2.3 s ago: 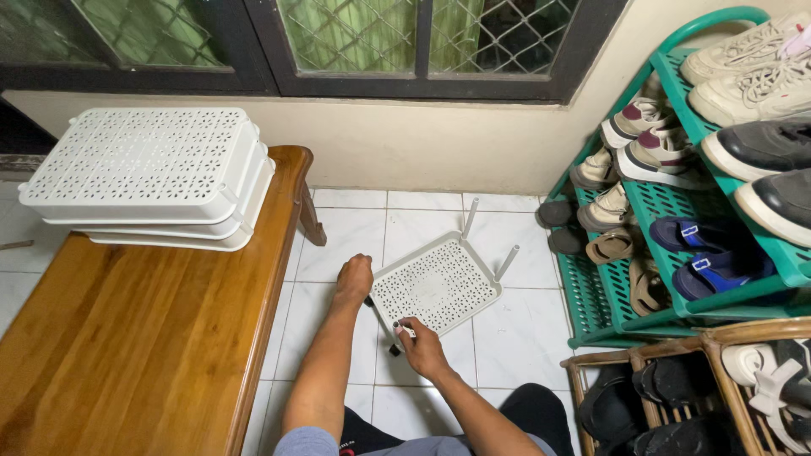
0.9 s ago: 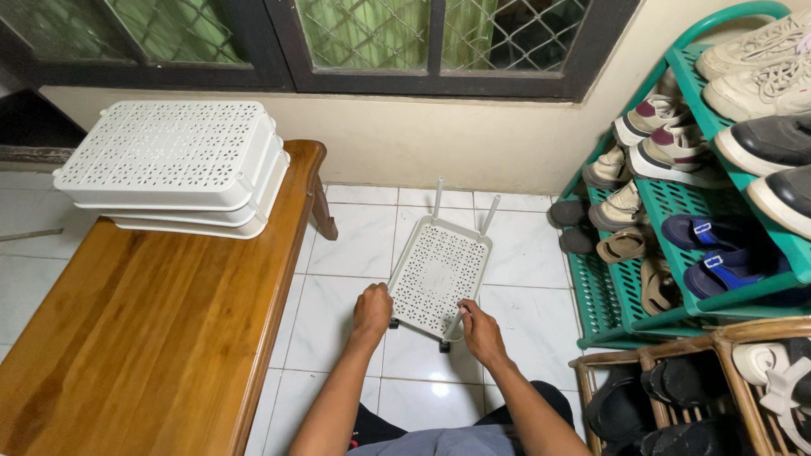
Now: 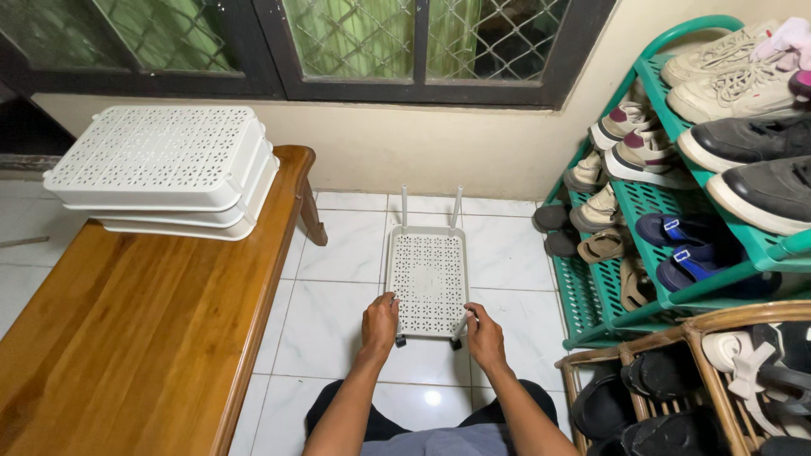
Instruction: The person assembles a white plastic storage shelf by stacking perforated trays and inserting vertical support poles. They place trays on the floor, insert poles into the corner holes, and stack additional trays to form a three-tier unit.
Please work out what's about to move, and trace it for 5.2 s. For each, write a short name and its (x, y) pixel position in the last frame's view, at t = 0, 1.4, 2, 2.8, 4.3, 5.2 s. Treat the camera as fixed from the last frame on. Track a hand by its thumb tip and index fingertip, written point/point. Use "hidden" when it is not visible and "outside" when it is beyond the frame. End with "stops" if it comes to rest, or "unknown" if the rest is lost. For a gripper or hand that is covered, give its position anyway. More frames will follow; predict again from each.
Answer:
white wheeled base tray with poles: (427, 281) (412, 295) stops
white perforated tray: (157, 149) (157, 149) (154, 155) (154, 160) (341, 185) (465, 168)
left hand: (397, 300)/(392, 294) (230, 314)/(196, 298) (215, 298)/(168, 275) (204, 258)/(142, 238) (295, 233)/(283, 208) (376, 214)/(365, 175)
right hand: (470, 313)/(466, 305) (272, 248)/(269, 224) (228, 193)/(262, 193) (209, 193)/(232, 199) (422, 214)/(416, 212) (570, 194)/(505, 198)

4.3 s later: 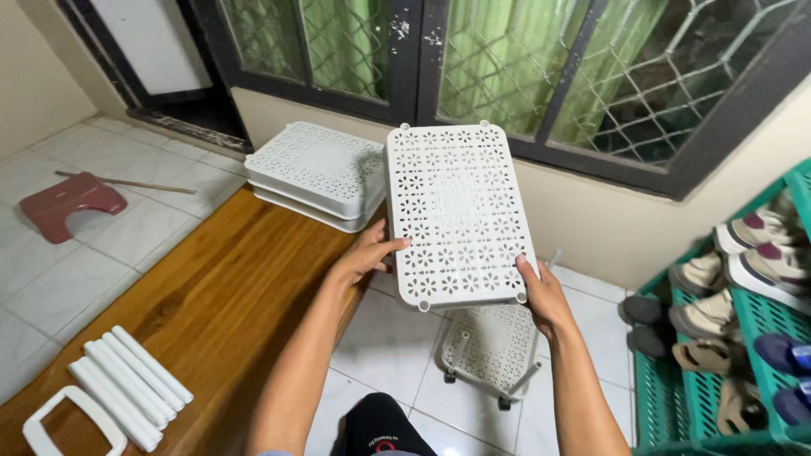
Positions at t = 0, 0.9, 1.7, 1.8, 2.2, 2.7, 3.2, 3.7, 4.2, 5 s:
white perforated tray: (457, 213) (583, 227) (543, 267) (546, 272) (557, 269) (527, 278) (521, 282) stops
left hand: (408, 242)/(399, 220) (484, 244)/(479, 210) (472, 263)/(480, 229) (476, 265)/(483, 234) (481, 285)/(485, 284) (467, 310)/(465, 304) (465, 318)/(460, 304) (465, 317)/(459, 305) (471, 326)/(464, 321) (469, 328)/(460, 321)
right hand: (520, 258)/(512, 256) (680, 279)/(604, 267) (615, 321)/(594, 311) (596, 346)/(595, 327) (598, 341)/(597, 323) (565, 334)/(571, 322) (557, 339)/(565, 330) stops

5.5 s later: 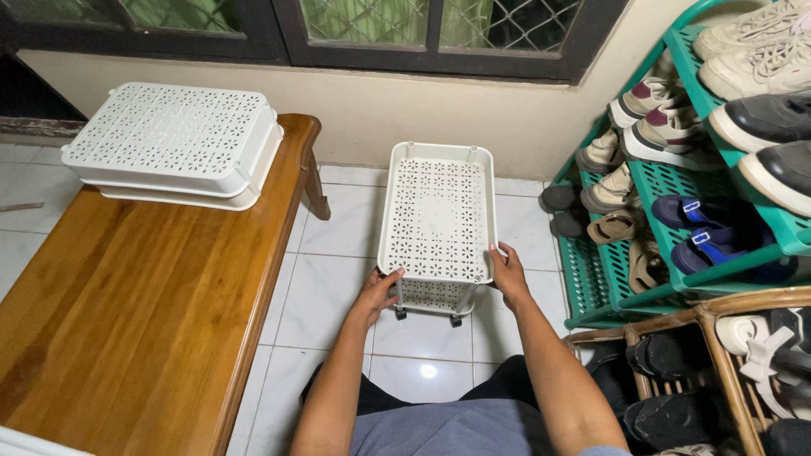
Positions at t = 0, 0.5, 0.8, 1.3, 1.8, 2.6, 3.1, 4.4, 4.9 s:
white wheeled base tray with poles: (432, 296) (432, 296) (432, 298) (408, 294) (405, 294) (423, 294) (397, 273) (417, 278) (450, 274)
left hand: (402, 271)/(395, 264) (403, 271)/(394, 263) (409, 277)/(401, 252) (477, 287)/(481, 277) (479, 284)/(479, 270) (390, 262)/(394, 262) (448, 292)/(446, 290) (350, 231)/(349, 225) (409, 288)/(398, 274)
right hand: (492, 246)/(496, 244) (479, 293)/(479, 284) (466, 301)/(472, 291) (473, 298)/(475, 292) (475, 298)/(476, 291) (459, 270)/(465, 270) (496, 250)/(498, 247) (493, 268)/(488, 268) (525, 223)/(533, 218)

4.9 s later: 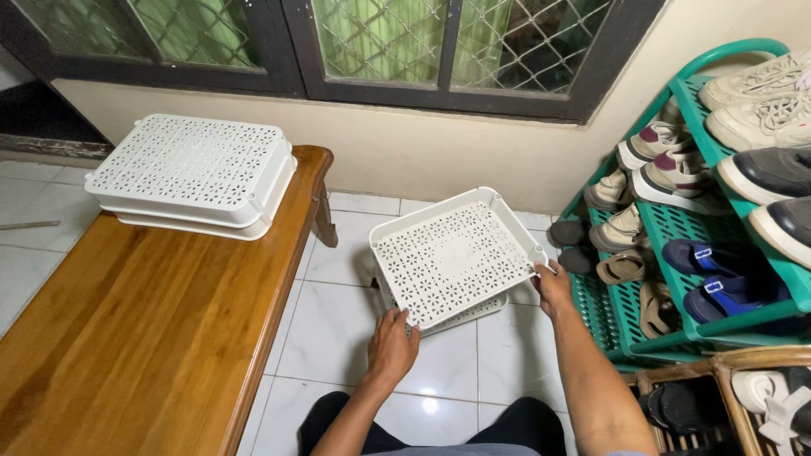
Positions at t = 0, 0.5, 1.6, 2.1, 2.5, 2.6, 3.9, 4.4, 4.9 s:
white wheeled base tray with poles: (459, 314) (447, 316) (433, 326) (428, 328) (430, 328) (430, 330) (428, 322) (399, 328) (396, 324)
white perforated tray: (454, 258) (459, 253) (437, 245) (433, 245) stops
left hand: (416, 327)/(406, 312) (386, 242)/(358, 224) (418, 307)/(392, 303) (388, 299)/(385, 299) (383, 297)/(380, 297) (383, 297)/(380, 297) (405, 290)/(386, 270) (467, 318)/(475, 303) (462, 314)/(472, 302)
right hand: (535, 262)/(544, 257) (455, 310)/(476, 314) (501, 274)/(497, 268) (503, 299)/(504, 296) (405, 342)/(409, 322) (400, 337)/(405, 316) (448, 332)/(451, 330) (463, 326)/(463, 315) (465, 323)/(464, 312)

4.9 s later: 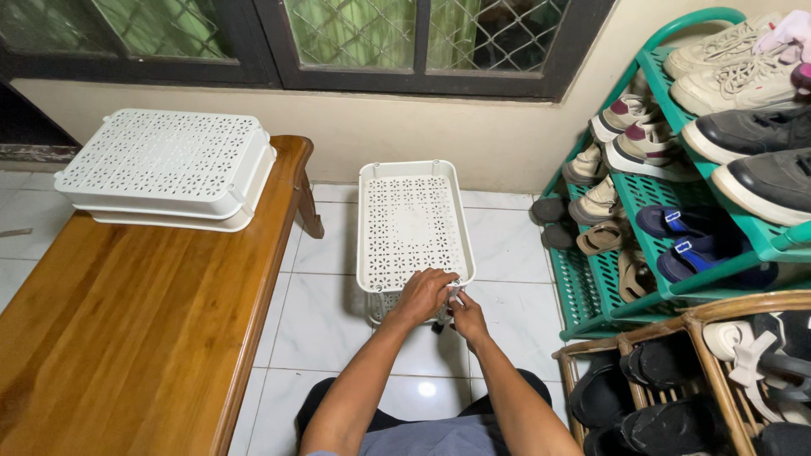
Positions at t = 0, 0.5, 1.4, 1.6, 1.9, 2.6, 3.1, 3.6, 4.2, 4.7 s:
white wheeled base tray with poles: (384, 305) (384, 306) (425, 308) (411, 303) (411, 303) (411, 303) (408, 301) (410, 308) (392, 298) (412, 308)
left hand: (446, 289)/(455, 277) (457, 290)/(456, 283) (427, 272)/(422, 258) (374, 243)/(344, 229) (384, 250)/(359, 234) (389, 252)/(367, 229) (378, 272)/(344, 270) (378, 277)/(358, 278) (364, 251)/(334, 250) (387, 278)/(375, 263)
right hand: (451, 299)/(450, 290) (464, 295)/(455, 295) (465, 288)/(464, 296) (464, 271)/(492, 257) (432, 264)/(452, 239) (435, 264)/(452, 242) (465, 257)/(482, 236) (466, 264)/(472, 246) (454, 273)/(458, 257) (454, 267)/(453, 255)

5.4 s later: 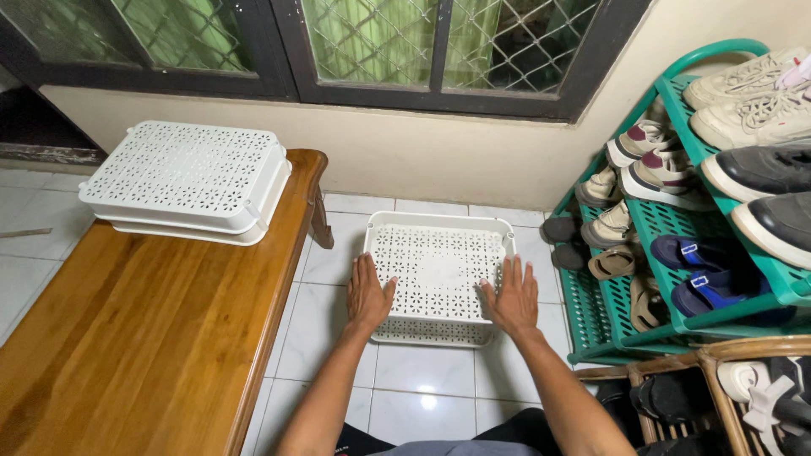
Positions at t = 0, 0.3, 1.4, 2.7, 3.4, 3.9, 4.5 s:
white perforated tray: (438, 270) (440, 268) (439, 261) (443, 248) (446, 252) stops
left hand: (394, 282)/(365, 256) (397, 281)/(369, 255) (402, 292)/(401, 295) (426, 283)/(403, 255) (435, 286)/(409, 259) (381, 297)/(364, 270) (151, 396)/(103, 385)
right hand: (484, 289)/(509, 264) (497, 283)/(524, 261) (508, 286)/(513, 303) (481, 289)/(503, 269) (482, 288)/(507, 268) (415, 286)/(422, 258) (178, 354)/(165, 318)

